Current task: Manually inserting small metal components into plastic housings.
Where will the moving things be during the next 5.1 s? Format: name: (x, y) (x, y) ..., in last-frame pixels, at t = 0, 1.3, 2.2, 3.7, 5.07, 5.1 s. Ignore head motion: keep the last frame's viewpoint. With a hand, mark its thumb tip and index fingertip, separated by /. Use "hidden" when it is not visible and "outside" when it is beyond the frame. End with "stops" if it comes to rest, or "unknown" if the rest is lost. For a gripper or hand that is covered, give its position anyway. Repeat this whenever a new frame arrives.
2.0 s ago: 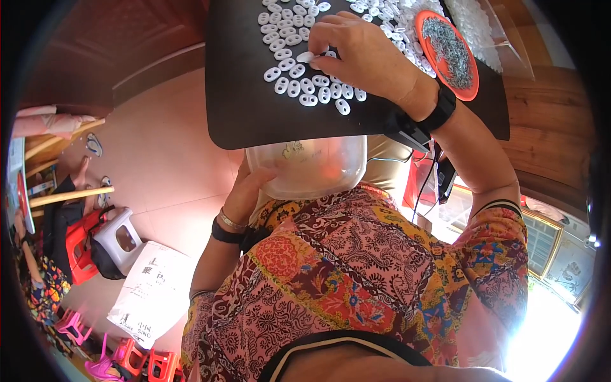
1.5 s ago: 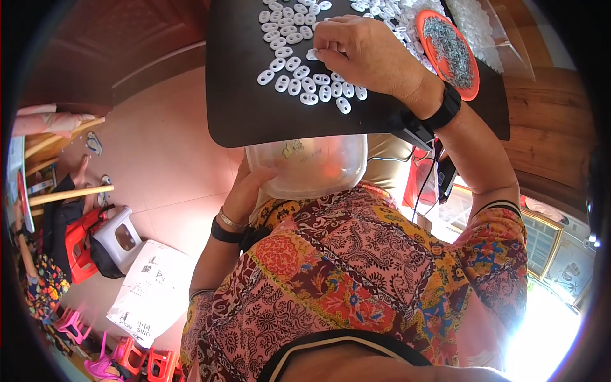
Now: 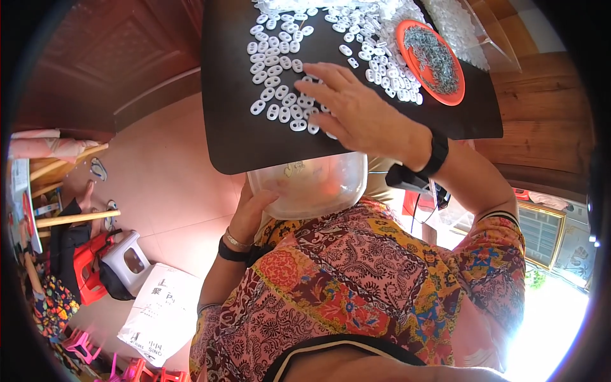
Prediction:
translucent plastic container: (309, 183) (306, 187) (305, 187) (294, 193) (309, 183) (309, 183)
right hand: (318, 117)/(302, 85) (271, 86)/(260, 55) (292, 83)/(284, 51) (335, 204)/(318, 179) (377, 121)/(373, 105) (375, 123)/(370, 107)

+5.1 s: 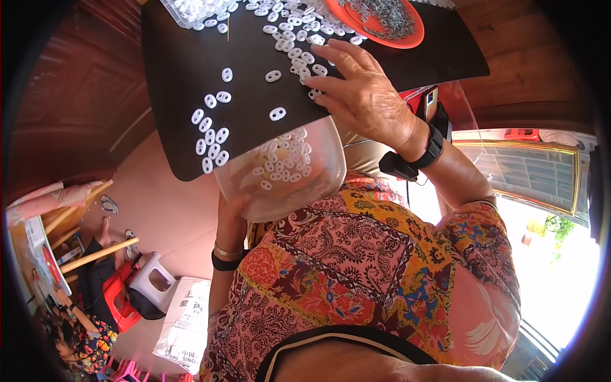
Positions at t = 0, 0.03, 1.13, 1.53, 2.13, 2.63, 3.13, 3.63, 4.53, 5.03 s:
translucent plastic container: (282, 172) (281, 172) (280, 172) (280, 171) (276, 175) (273, 185) (272, 177) (276, 178) (284, 177) (286, 173)
left hand: (247, 198)/(238, 162) (247, 198)/(238, 162) (246, 199)/(239, 164) (247, 196)/(244, 165) (245, 202)/(240, 171) (241, 206)/(237, 174) (242, 209)/(228, 171) (242, 204)/(234, 168) (250, 201)/(251, 167) (249, 199)/(246, 167)
right hand: (325, 93)/(315, 79) (323, 96)/(312, 82) (289, 56)/(285, 48) (237, 96)/(219, 64) (206, 154)/(192, 112) (249, 175)/(235, 164) (315, 57)/(305, 52) (277, 119)/(256, 74) (316, 143)/(298, 122) (324, 109)/(312, 79)

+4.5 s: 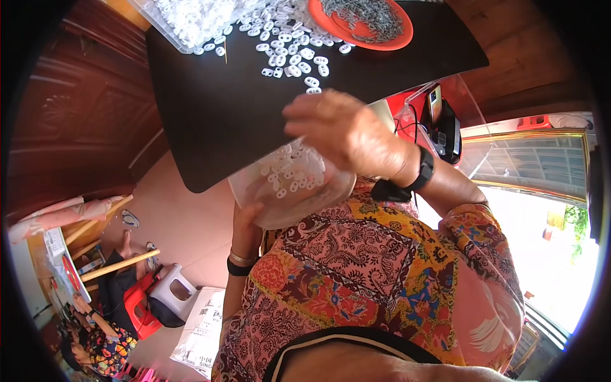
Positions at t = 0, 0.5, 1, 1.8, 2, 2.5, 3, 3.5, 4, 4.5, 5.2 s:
translucent plastic container: (292, 183) (293, 179) (298, 177) (303, 172) stops
left hand: (260, 206)/(261, 175) (259, 205)/(257, 176) (262, 200)/(258, 169) (269, 196)/(262, 163) (268, 195)/(270, 167) (275, 188)/(279, 161) (272, 189)/(278, 165) (274, 193)/(277, 165) stops
right hand: (314, 147)/(294, 129) (320, 116)/(305, 88) (308, 100)/(297, 75) (301, 77)/(284, 60) (309, 78)/(289, 63) (316, 94)/(302, 80) (299, 177)/(285, 165) (344, 83)/(331, 67) (352, 76)/(349, 49) (295, 85)/(300, 44) (294, 69)/(284, 41)

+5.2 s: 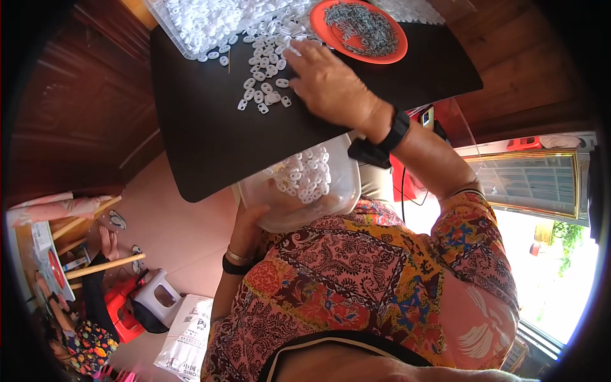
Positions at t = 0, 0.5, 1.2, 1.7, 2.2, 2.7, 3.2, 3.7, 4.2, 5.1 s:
right hand: (295, 83)/(288, 53) (334, 102)/(316, 86) (304, 66)/(298, 55) (302, 61)/(298, 54) (294, 60)/(291, 57) (287, 76)/(285, 71) (295, 81)/(285, 78) (274, 81)/(267, 75) (259, 81)/(254, 76) (304, 83)/(292, 81)

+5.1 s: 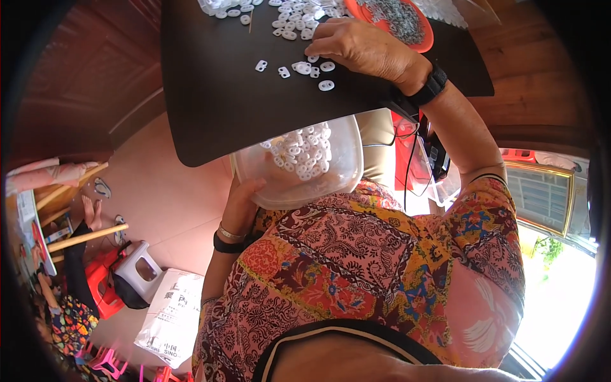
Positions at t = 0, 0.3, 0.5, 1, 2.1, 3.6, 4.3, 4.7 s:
white oval plastic housing: (327, 85) (327, 85) (314, 87) (293, 107) stops
white oval plastic housing: (327, 66) (332, 73) (327, 85) (309, 115) stops
left hand: (260, 181)/(262, 153) (261, 179)/(266, 151) (266, 171)/(272, 143) (266, 169)/(273, 143) (265, 173)/(271, 146) stops
right hand: (327, 55)/(315, 51) (337, 64)/(326, 58) (335, 77)/(320, 71) (333, 104)/(311, 93) (342, 42)/(342, 38) (328, 32)/(322, 27) (367, 47)/(355, 33) (355, 58)/(339, 48)

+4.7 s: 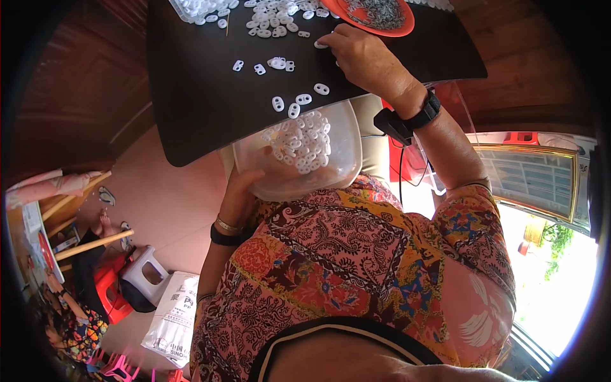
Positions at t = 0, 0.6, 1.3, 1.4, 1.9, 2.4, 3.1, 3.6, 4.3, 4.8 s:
right hand: (340, 51)/(323, 42) (307, 99)/(296, 95) (309, 40)/(300, 32) (313, 21)/(300, 12) (307, 29)/(292, 19) (323, 23)/(310, 17) (315, 46)/(315, 39) (315, 115)/(310, 108) (315, 18)/(309, 14) (292, 24)/(279, 16)

